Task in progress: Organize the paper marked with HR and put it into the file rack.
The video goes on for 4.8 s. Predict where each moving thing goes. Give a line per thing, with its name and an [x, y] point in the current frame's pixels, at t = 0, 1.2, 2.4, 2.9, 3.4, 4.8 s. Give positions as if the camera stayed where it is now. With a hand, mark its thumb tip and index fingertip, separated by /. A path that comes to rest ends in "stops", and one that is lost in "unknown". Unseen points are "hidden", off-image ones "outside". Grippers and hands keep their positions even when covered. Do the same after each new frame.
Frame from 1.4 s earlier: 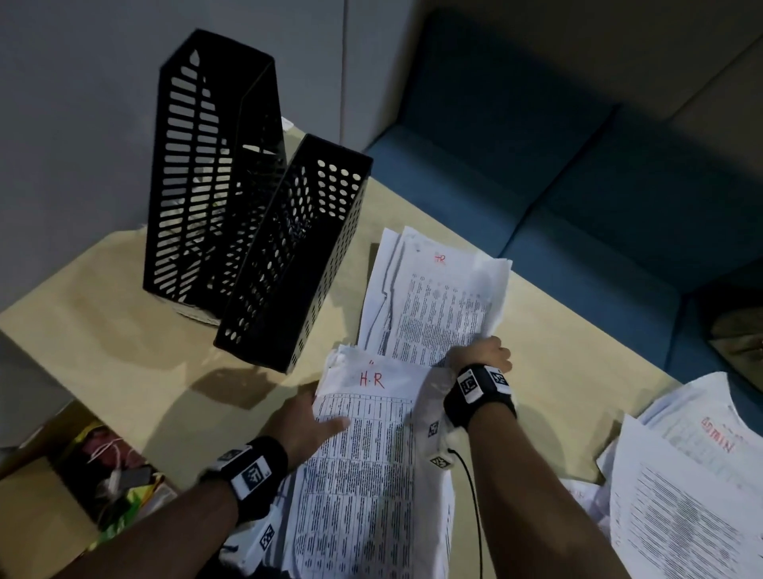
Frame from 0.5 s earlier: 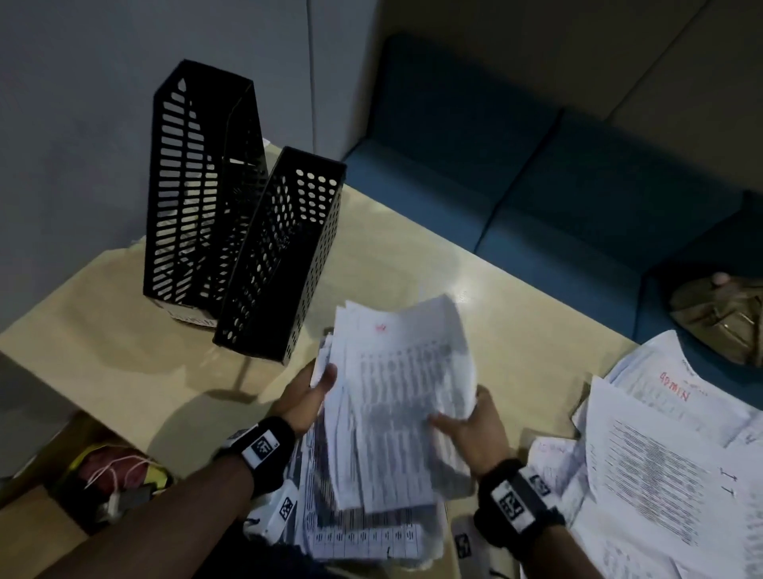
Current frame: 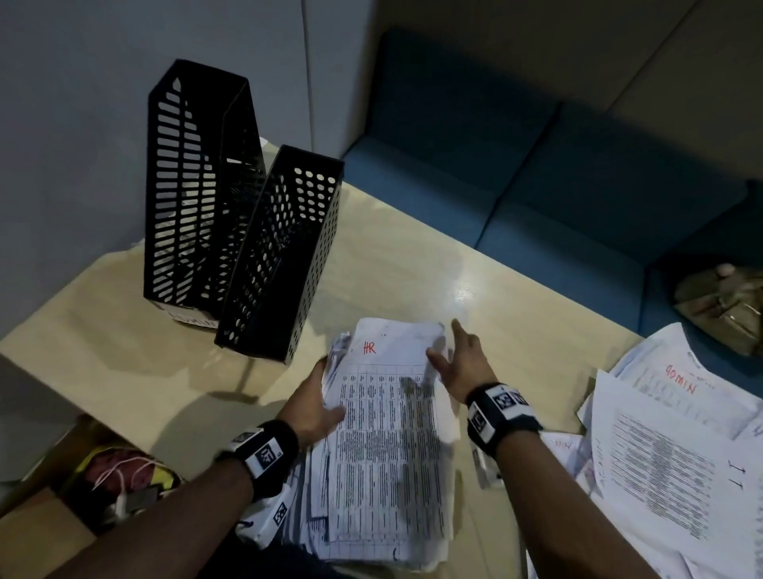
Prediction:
thick stack of papers marked HR: [384, 442] [398, 459] [394, 371] [419, 369] [408, 358] [233, 148]
left hand: [347, 407]/[336, 359] [362, 395]/[344, 360] [365, 357]/[359, 340] unknown
right hand: [428, 347]/[454, 319] [456, 361]/[486, 362] [444, 335]/[453, 328] [427, 374]/[438, 362] [426, 370]/[440, 348] [328, 298]/[349, 239]

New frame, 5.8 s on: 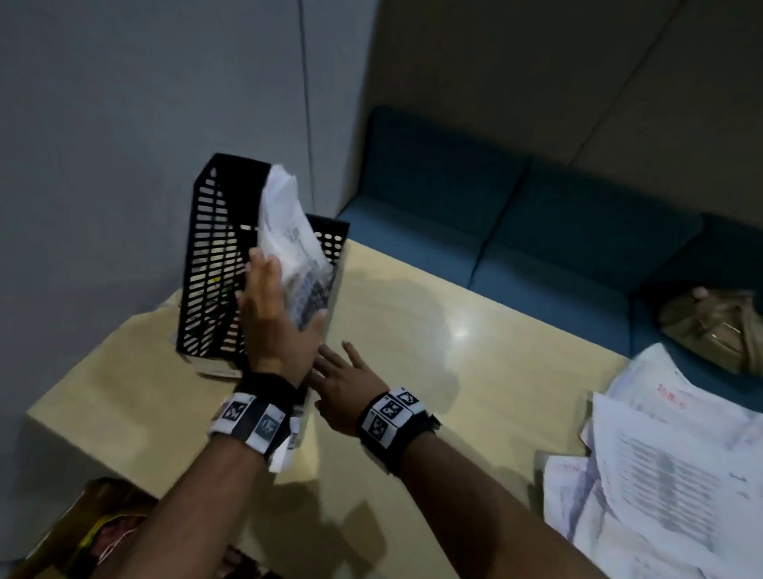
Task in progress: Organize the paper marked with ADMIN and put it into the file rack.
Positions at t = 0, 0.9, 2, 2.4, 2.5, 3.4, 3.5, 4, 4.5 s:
thick stack of papers marked HR: [292, 257] [396, 310] stops
stack of papers marked ADMIN: [674, 489] [674, 489] [693, 570] outside outside [653, 532] [665, 494] [589, 524] [608, 530]
left hand: [318, 311]/[268, 260] [559, 497]/[584, 505] [654, 538]/[637, 505] outside/[659, 559] [654, 562]/[633, 546] [630, 523]/[607, 482] [651, 514]/[596, 468] [568, 507]/[556, 492] [588, 514]/[575, 479]
right hand: [322, 398]/[301, 367] outside/[680, 568] outside outside [750, 574]/[752, 552] [706, 493]/[719, 491] [725, 495]/[738, 482] outside/[749, 564] outside

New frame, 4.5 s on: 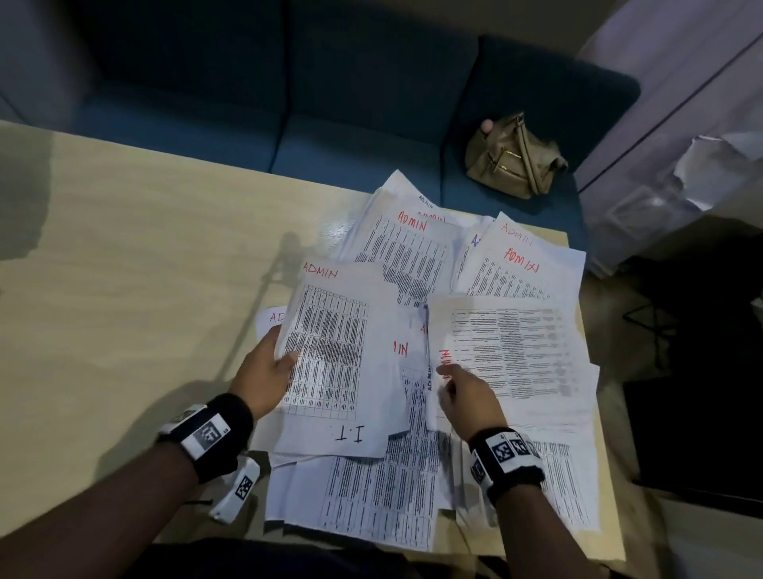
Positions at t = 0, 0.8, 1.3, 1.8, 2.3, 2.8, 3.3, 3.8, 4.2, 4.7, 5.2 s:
stack of papers marked ADMIN: [331, 358] [344, 357] [342, 358] [339, 349] [332, 356] [323, 373] [316, 390] [316, 408] [319, 414] [298, 415] [302, 424]
faint sheet marked ADMIN in black: hidden [508, 393] [508, 393] [508, 393] [508, 393] [508, 393] [508, 393] [508, 393] [495, 402] [462, 397] [408, 408]
left hand: [296, 349]/[292, 323] [304, 346]/[295, 333] [304, 360]/[296, 335] [272, 356]/[275, 322] [274, 328]/[280, 319] [262, 315]/[280, 323] [293, 347]/[282, 312] [289, 344]/[278, 305] [275, 362]/[282, 342] [251, 365]/[255, 340] [250, 372]/[254, 344]
right hand: [446, 382]/[439, 366] [364, 310]/[387, 284] [400, 335]/[403, 323] [404, 355]/[408, 331] [389, 316]/[394, 321] [381, 313]/[387, 302] [374, 326]/[369, 327] [370, 307]/[367, 294] [457, 383]/[459, 328] [449, 332]/[452, 326] [425, 369]/[444, 361]

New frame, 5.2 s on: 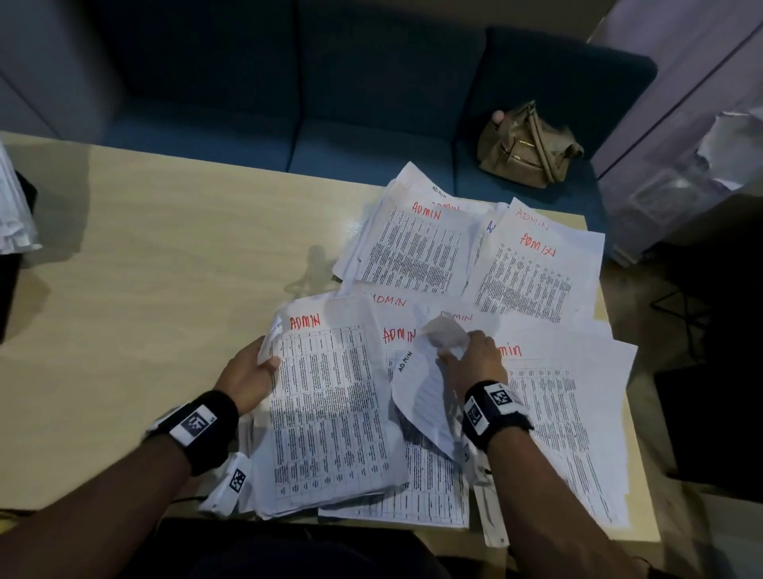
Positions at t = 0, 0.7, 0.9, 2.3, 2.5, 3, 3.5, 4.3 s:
stack of papers marked ADMIN: [328, 408] [303, 404] [289, 407] [350, 400] [346, 403] [350, 410] [351, 413] [345, 415]
faint sheet marked ADMIN in black: [429, 388] [417, 405] [390, 437] [349, 392] [346, 394] [353, 406] [356, 410] [349, 411]
sheaf marked Admin in large red letters: [554, 424] [554, 424] [554, 424] [554, 424] [554, 424] [531, 432] [560, 376] [451, 283]
left hand: [277, 357]/[279, 332] [251, 359]/[254, 338] [253, 360]/[257, 338] [311, 338]/[316, 303] [319, 336]/[314, 296] [321, 351]/[306, 317] [317, 354]/[311, 332] [308, 337]/[307, 335]
right hand: [445, 353]/[463, 345] [466, 334]/[475, 340] [424, 362]/[450, 350] [376, 316]/[405, 282] [380, 309]/[389, 290] [546, 406]/[599, 397] [618, 375]/[618, 381] [511, 293]/[510, 296]

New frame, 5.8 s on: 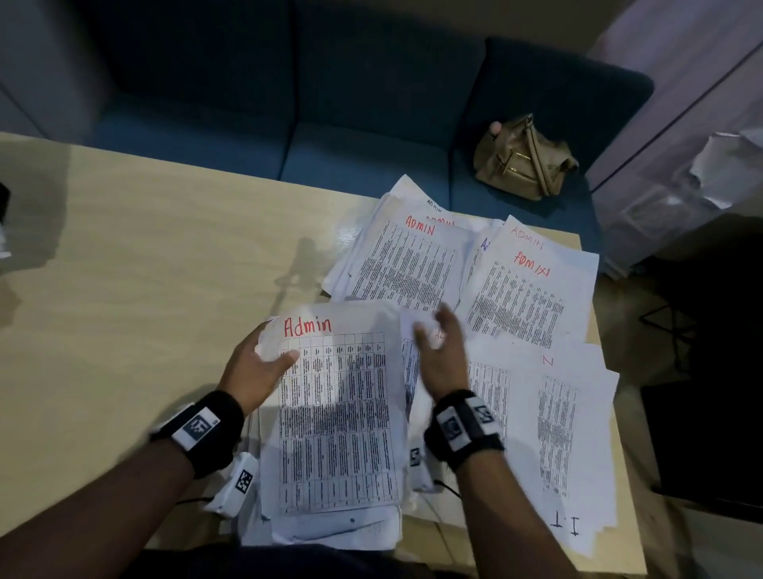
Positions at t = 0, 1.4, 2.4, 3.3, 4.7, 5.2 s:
stack of papers marked ADMIN: [331, 420] [335, 423] [335, 419] [332, 435] [270, 424] [327, 425]
sheets marked ADMIN and IT: [560, 442] [525, 444] [337, 417] [333, 436] [263, 427] hidden
sheets marked ADMIN and IT: hidden hidden hidden hidden [417, 335] [357, 398]
left hand: [298, 351]/[283, 321] [300, 369]/[293, 358] [281, 339]/[301, 339] [302, 355]/[306, 334] [226, 364]/[224, 345] [278, 334]/[280, 340]
right hand: [415, 323]/[441, 305] [570, 435]/[591, 432] [393, 368]/[404, 369] [376, 335]/[382, 325] [471, 308]/[477, 313] [406, 354]/[411, 349]

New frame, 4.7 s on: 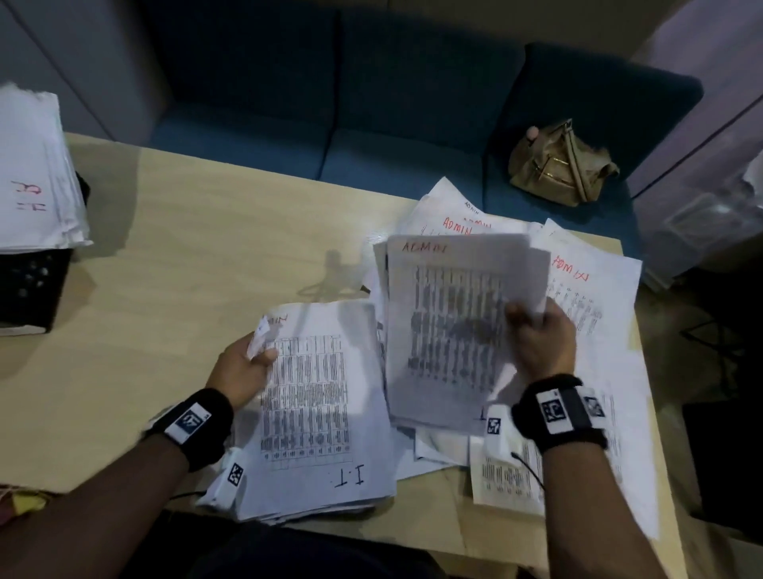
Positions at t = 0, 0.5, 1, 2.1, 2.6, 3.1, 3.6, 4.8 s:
stack of papers marked ADMIN: [312, 408] [366, 412] [362, 415] [341, 412] [324, 410] [325, 409] [324, 409] [318, 391]
sheets marked ADMIN and IT: [455, 331] [395, 389] [361, 410] [341, 409] [324, 407] [325, 406] [324, 406] [318, 388]
printed sheets marked ADMIN in red: [544, 420] [544, 420] [544, 420] [540, 413] [447, 372] [528, 350] [524, 344] [424, 332]
left hand: [274, 349]/[272, 332] [324, 323]/[324, 330] [339, 364]/[341, 330] [304, 372]/[303, 349] [287, 372]/[283, 350] [282, 373]/[276, 352] [280, 375]/[275, 359] [278, 357]/[276, 346]
right hand: [512, 306]/[517, 311] [443, 349]/[448, 345] [409, 324]/[429, 289] [574, 405]/[585, 417] [485, 346]/[494, 359] [568, 350]/[576, 362] [573, 358]/[578, 352] [452, 329]/[457, 319]

